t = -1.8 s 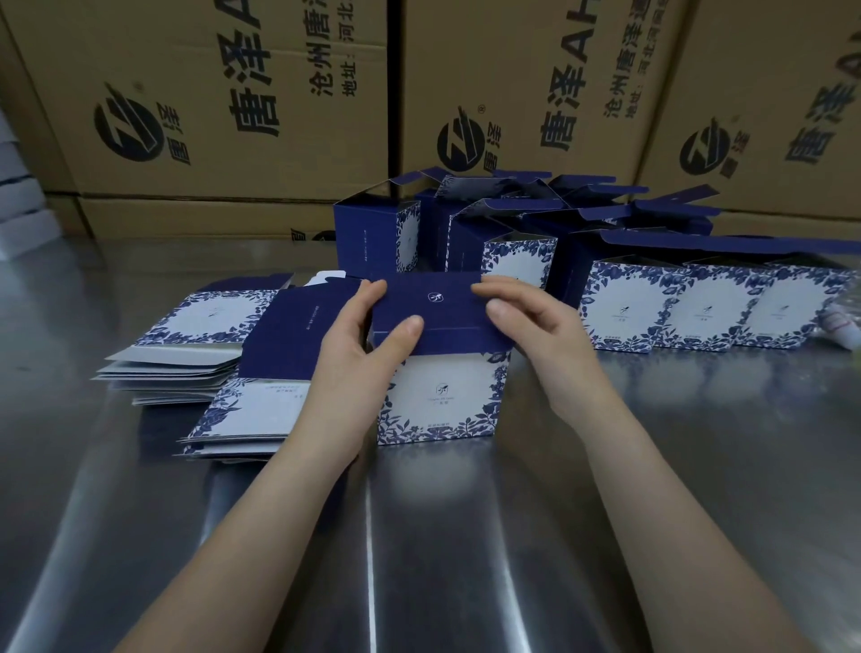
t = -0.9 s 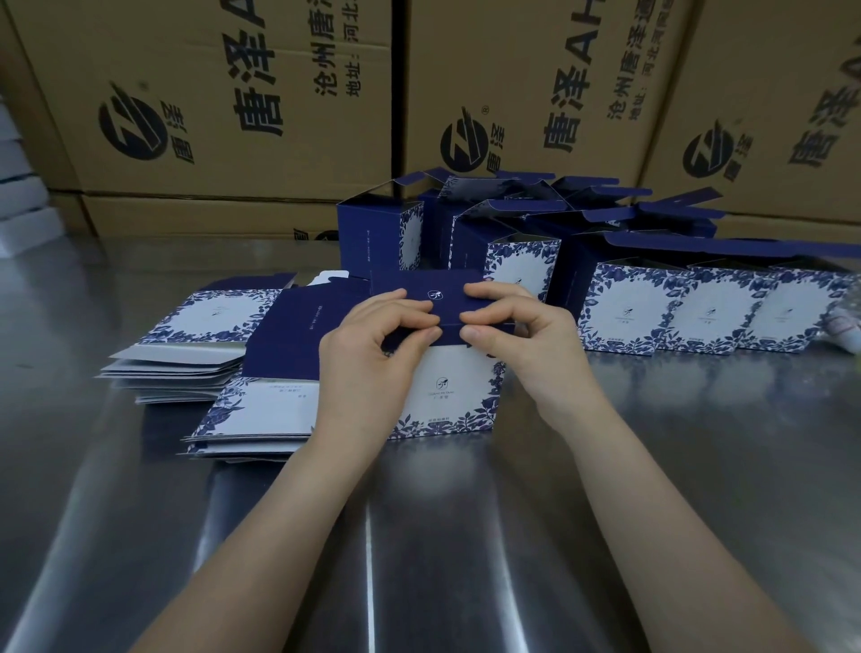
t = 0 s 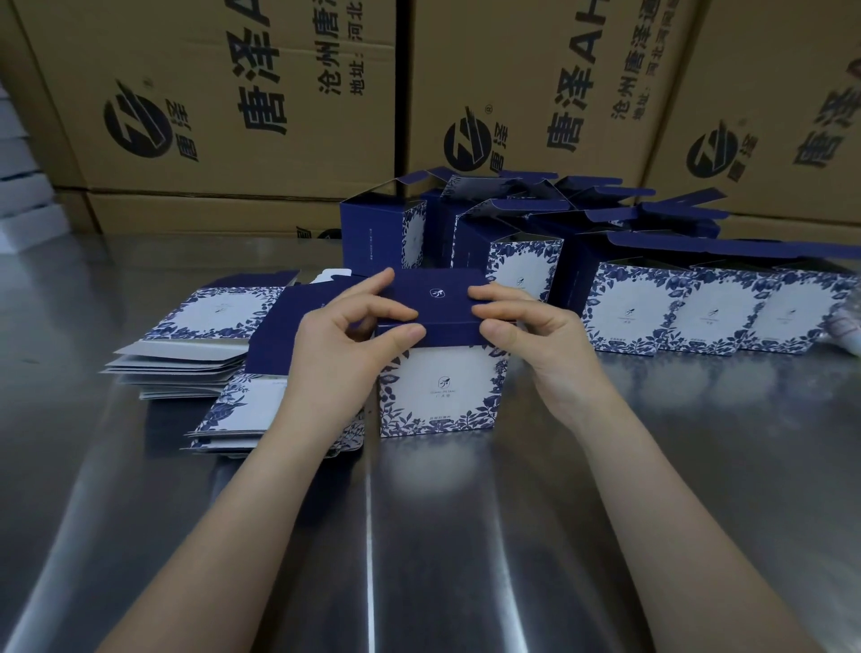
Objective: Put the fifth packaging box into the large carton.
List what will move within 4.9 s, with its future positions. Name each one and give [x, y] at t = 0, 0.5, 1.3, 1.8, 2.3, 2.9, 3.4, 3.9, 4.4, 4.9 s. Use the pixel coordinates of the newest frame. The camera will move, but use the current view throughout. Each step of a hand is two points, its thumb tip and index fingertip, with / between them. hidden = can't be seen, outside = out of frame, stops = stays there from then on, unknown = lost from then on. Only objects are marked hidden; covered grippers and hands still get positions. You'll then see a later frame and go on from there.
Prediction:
left hand: [415, 329]/[412, 314] [408, 332]/[415, 311] [420, 328]/[423, 311] [434, 324]/[435, 311] [432, 324]/[438, 311] [405, 312]/[413, 288] [390, 303]/[412, 292] [392, 284]/[414, 295] [430, 311]/[404, 302] [431, 310]/[406, 299]
right hand: [480, 326]/[476, 312] [487, 325]/[482, 311] [478, 330]/[480, 318] [458, 329]/[461, 316] [446, 328]/[450, 312] [493, 301]/[475, 290] [500, 301]/[482, 279] [495, 300]/[475, 287] [463, 311]/[465, 290] [469, 311]/[473, 285]

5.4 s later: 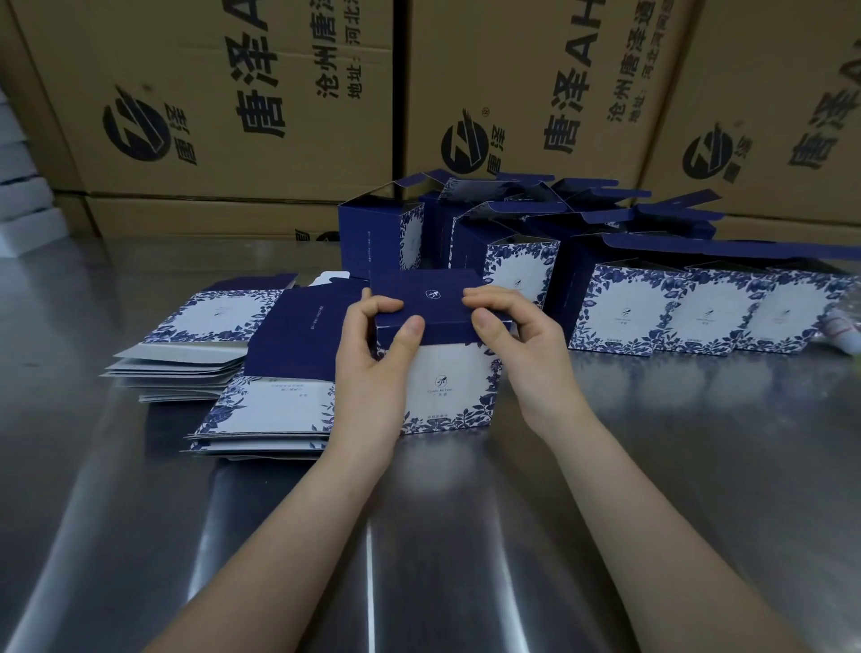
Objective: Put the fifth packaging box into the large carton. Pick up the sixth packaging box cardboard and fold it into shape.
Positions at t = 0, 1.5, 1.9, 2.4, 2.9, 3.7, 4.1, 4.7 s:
navy and white floral packaging box: [439, 351] [529, 294] [530, 283] [551, 271] stops
navy and white floral box cardboard: [296, 335] [296, 335] [296, 335] [296, 335] [303, 329] [315, 325] [337, 328] [401, 323]
left hand: [414, 318]/[407, 301] [457, 391]/[479, 396] [462, 399]/[482, 407] [370, 323]/[389, 303] [358, 372]/[312, 354] [366, 376]/[343, 360] [399, 413]/[392, 355] [478, 374]/[461, 363]
right hand: [473, 314]/[466, 302] [591, 278]/[582, 259] [583, 283]/[584, 245] [517, 321]/[531, 274] [449, 379]/[434, 390] [444, 383]/[427, 395] [443, 373]/[425, 352] [451, 350]/[434, 345]

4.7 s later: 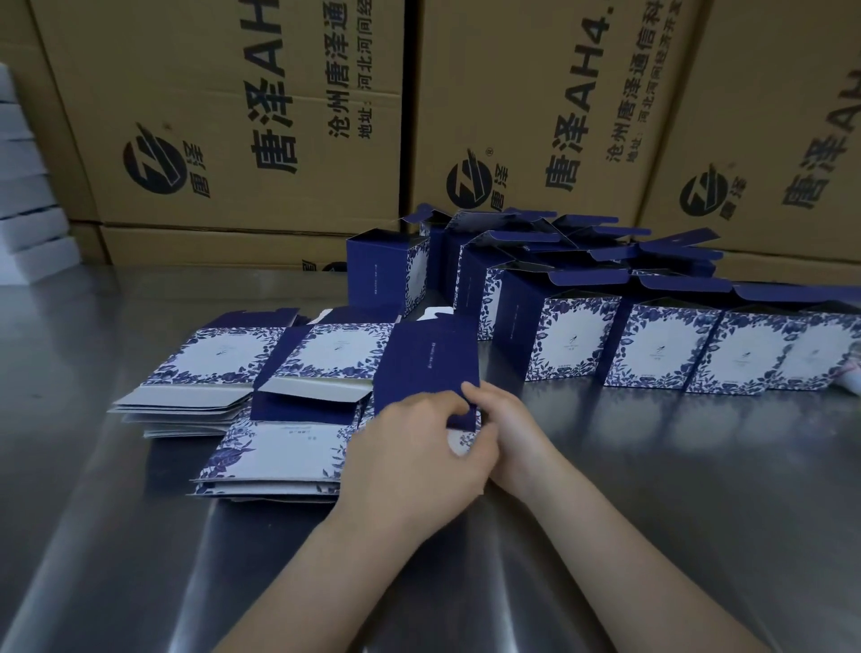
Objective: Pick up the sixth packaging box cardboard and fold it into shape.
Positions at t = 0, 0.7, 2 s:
navy and white floral box cardboard: [410, 364] [458, 344] [421, 249]
left hand: [488, 417]/[469, 405] [277, 319]/[266, 286] [288, 288]/[256, 280]
right hand: [457, 388]/[441, 384] [503, 358]/[507, 325] [529, 318]/[518, 304]

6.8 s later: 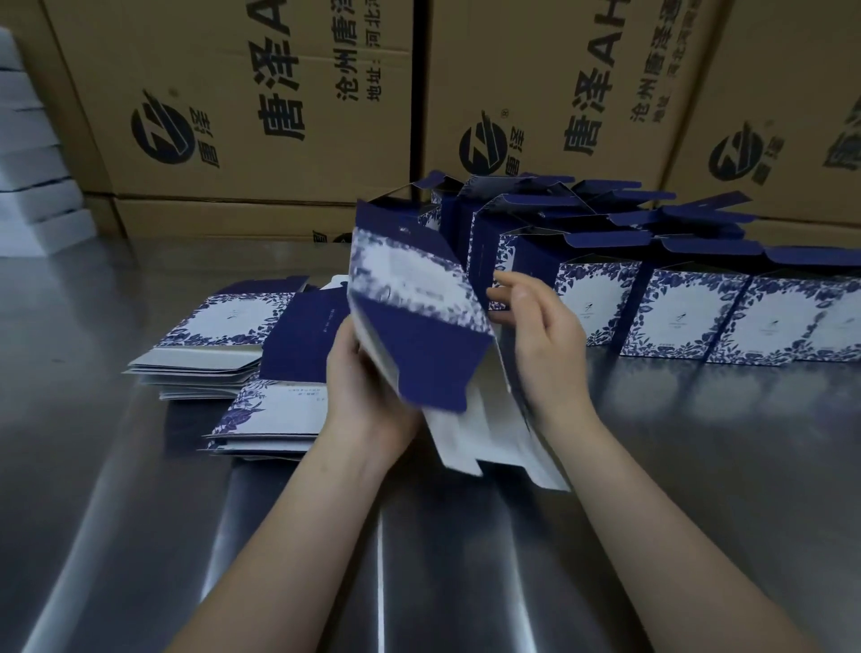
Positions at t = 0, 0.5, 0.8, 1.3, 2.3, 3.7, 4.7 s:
navy and white floral box cardboard: [437, 330] [471, 313] [464, 309] [438, 293] [426, 291] [475, 298] [472, 301]
left hand: [371, 325]/[396, 329] [451, 338]/[420, 294] [408, 299]/[405, 299] [379, 298]/[392, 297] [365, 309]/[378, 293] [430, 321]/[397, 262] [443, 329]/[442, 263]
right hand: [515, 288]/[491, 275] [540, 272]/[514, 258] [531, 314]/[522, 290] [504, 290]/[527, 227] [471, 351]/[484, 251] [508, 302]/[531, 246] [525, 280]/[529, 214]

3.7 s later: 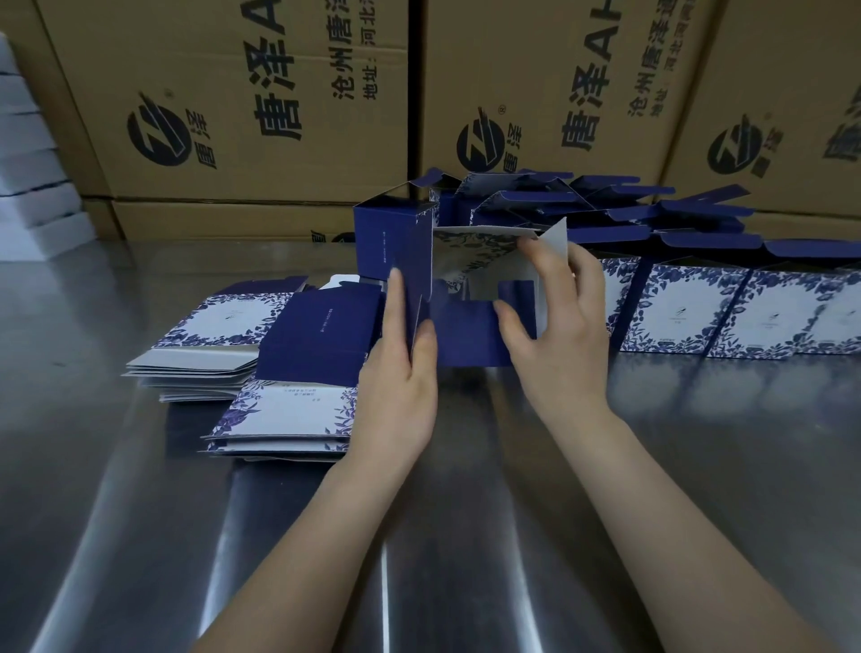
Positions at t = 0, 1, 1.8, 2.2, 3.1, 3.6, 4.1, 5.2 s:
navy and white floral box cardboard: [474, 296] [470, 299] [478, 305] [471, 310] [457, 318] [463, 319] [465, 331] [455, 331]
left hand: [428, 319]/[394, 261] [442, 328]/[439, 261] [426, 308]/[420, 251] [418, 297]/[404, 240] [392, 271]/[368, 224] [398, 282]/[374, 211] [405, 301]/[416, 245] [425, 305]/[388, 236]
right hand: [506, 299]/[528, 243] [523, 277]/[525, 211] [527, 273]/[537, 231] [520, 270]/[528, 218] [511, 270]/[514, 220] [517, 274]/[520, 211] [508, 280]/[500, 237] [458, 347]/[480, 240]

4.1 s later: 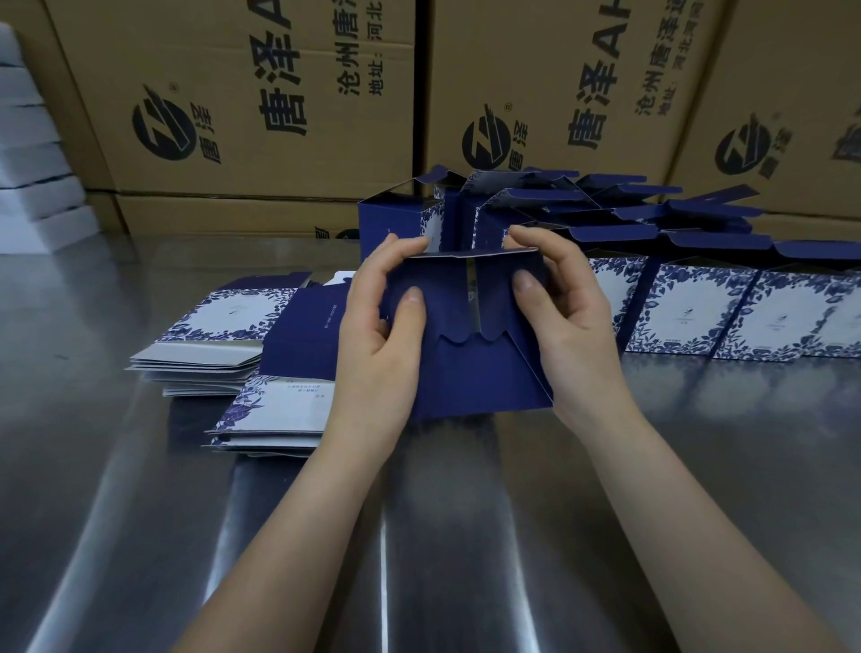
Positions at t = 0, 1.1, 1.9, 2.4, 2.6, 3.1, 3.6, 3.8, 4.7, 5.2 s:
navy and white floral box cardboard: [472, 329] [462, 329] [458, 335] [459, 336] [460, 335] [458, 334] [461, 309] [467, 275] [401, 266] [454, 300]
left hand: [411, 297]/[424, 240] [431, 302]/[396, 231] [432, 307]/[408, 248] [431, 309]/[403, 241] [432, 306]/[402, 239] [382, 284]/[389, 244] [365, 300]/[365, 268] [359, 296]/[351, 281] [330, 288]/[360, 272] [395, 310]/[392, 274]
right hand: [516, 278]/[509, 234] [464, 344]/[488, 236] [459, 340]/[490, 259] [462, 333]/[486, 255] [462, 333]/[482, 254] [442, 357]/[478, 267] [474, 318]/[513, 258] [514, 286]/[560, 237] [574, 266]/[576, 242] [495, 285]/[516, 262]

